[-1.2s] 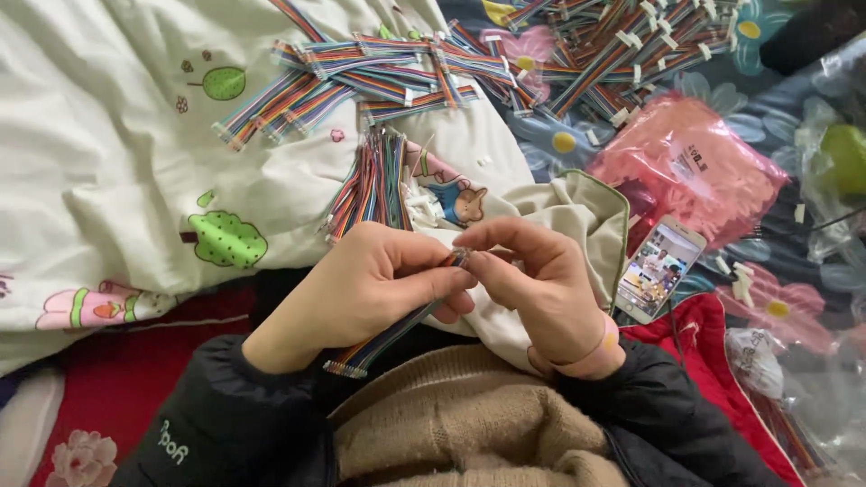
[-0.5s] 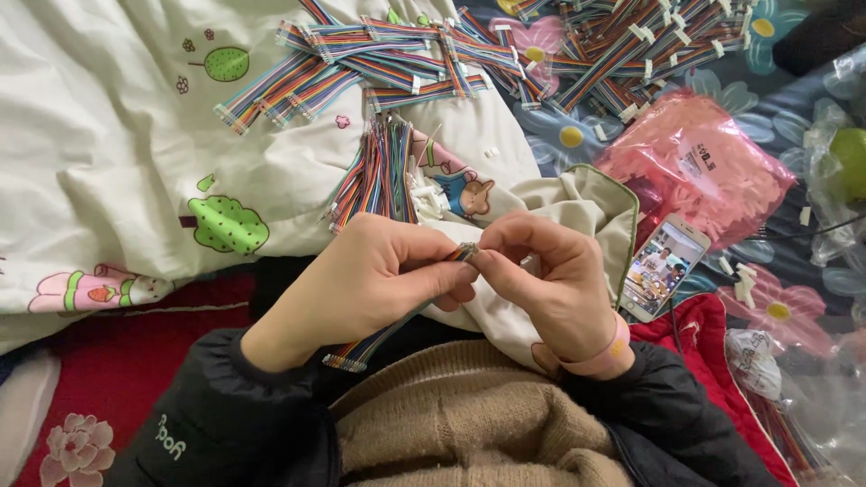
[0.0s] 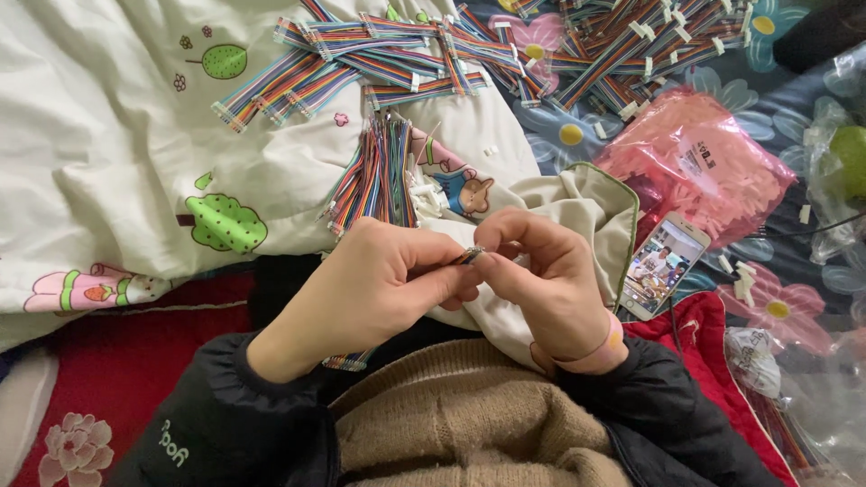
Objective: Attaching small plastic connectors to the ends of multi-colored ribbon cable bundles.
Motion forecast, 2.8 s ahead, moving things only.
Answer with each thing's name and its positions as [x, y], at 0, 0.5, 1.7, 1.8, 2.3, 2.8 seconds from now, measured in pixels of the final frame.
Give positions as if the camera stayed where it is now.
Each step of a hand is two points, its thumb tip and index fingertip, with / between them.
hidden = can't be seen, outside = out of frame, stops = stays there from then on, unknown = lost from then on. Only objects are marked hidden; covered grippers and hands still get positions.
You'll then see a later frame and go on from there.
left hand: [481, 276]/[460, 306] [482, 280]/[466, 309] [477, 275]/[483, 294] stops
right hand: [478, 259]/[485, 257] [493, 247]/[489, 261] [489, 239]/[488, 285] [485, 242]/[489, 297] [485, 251]/[476, 271] [474, 257]/[468, 255]

